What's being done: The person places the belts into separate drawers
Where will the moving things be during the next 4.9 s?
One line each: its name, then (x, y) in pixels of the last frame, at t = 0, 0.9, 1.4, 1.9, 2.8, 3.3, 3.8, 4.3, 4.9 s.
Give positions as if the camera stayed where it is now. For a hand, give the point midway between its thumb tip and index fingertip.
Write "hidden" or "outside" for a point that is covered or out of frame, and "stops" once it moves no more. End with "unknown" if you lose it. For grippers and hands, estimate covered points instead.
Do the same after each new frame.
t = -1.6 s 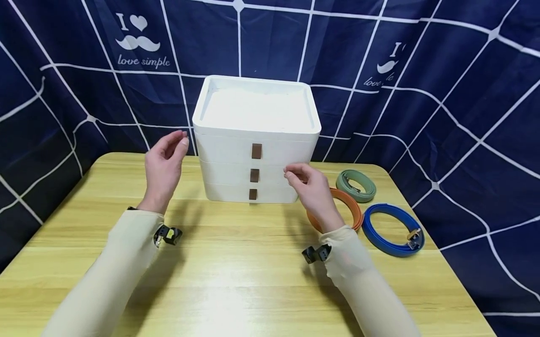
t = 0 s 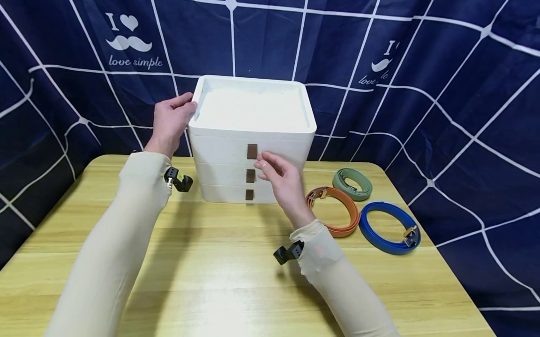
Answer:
white top drawer with brown pull tab: (251, 150) (251, 148) (251, 152) (252, 155) (252, 161) (252, 163) stops
right hand: (268, 157) (256, 154) (258, 157) (259, 163) (259, 172) (260, 173) (258, 174) (259, 175) (259, 178)

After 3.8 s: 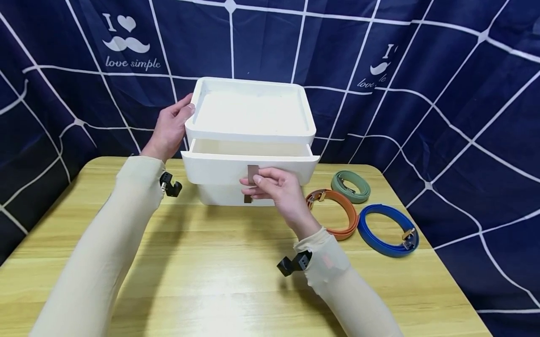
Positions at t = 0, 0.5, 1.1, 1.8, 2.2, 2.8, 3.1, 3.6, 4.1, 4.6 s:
white top drawer with brown pull tab: (251, 166) (250, 167) (251, 168) (250, 171) (250, 172) (251, 173) (251, 174) (250, 175) (251, 178) (250, 181)
right hand: (257, 176) (259, 178) (258, 181) (258, 185) (258, 185) (259, 187) (260, 189) (260, 191) (260, 194) (258, 197)

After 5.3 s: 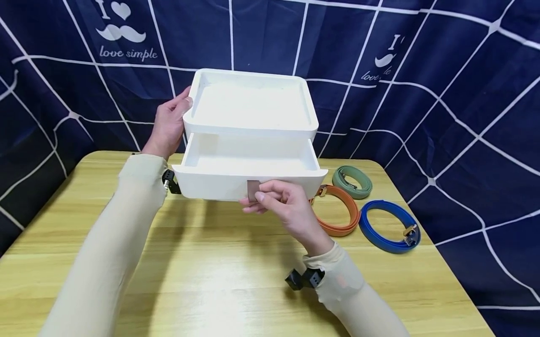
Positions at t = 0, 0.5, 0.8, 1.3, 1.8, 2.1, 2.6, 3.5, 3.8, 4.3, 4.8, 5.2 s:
white top drawer with brown pull tab: (251, 179) (252, 180) (252, 182) (252, 185) (249, 189) stops
right hand: (260, 197) (262, 200) (263, 203) (264, 207) (259, 211) (260, 211) (261, 214) (318, 222) (330, 223) (331, 229) (335, 219) (345, 208)

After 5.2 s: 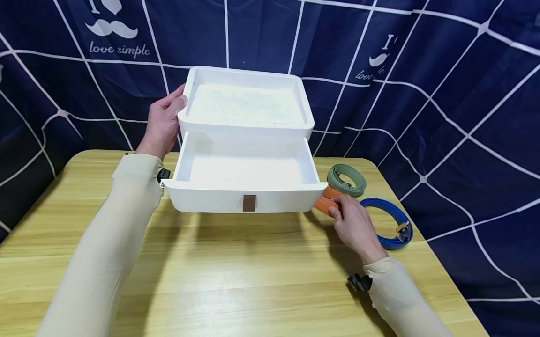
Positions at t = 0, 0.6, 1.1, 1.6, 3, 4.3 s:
coiled orange belt: (329, 199) (338, 185) (351, 164) (355, 150) (265, 165) (259, 161)
right hand: (340, 206) (352, 192) (374, 173) (381, 160) (283, 175) (267, 176)

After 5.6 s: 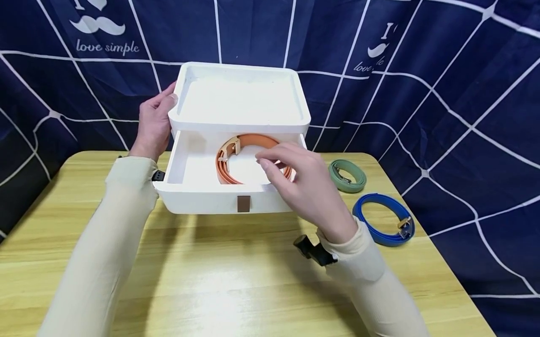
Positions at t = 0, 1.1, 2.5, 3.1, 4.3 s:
white top drawer with brown pull tab: (241, 191) (241, 191) (240, 180) (239, 177) (240, 169)
right hand: (267, 161) (258, 218) (241, 197) (241, 193) (242, 181)

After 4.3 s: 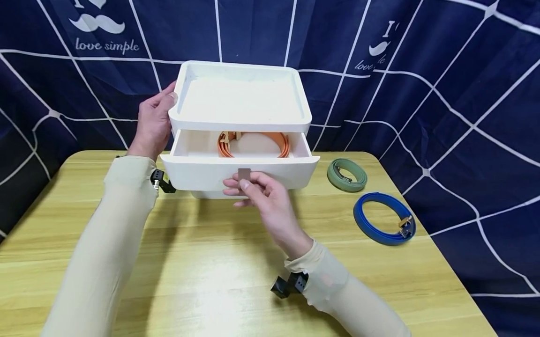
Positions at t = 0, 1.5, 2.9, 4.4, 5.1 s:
white top drawer with brown pull tab: (241, 168) (242, 161) (243, 157) (242, 152) (242, 148)
right hand: (243, 180) (242, 174) (245, 168) (243, 161) (243, 158)

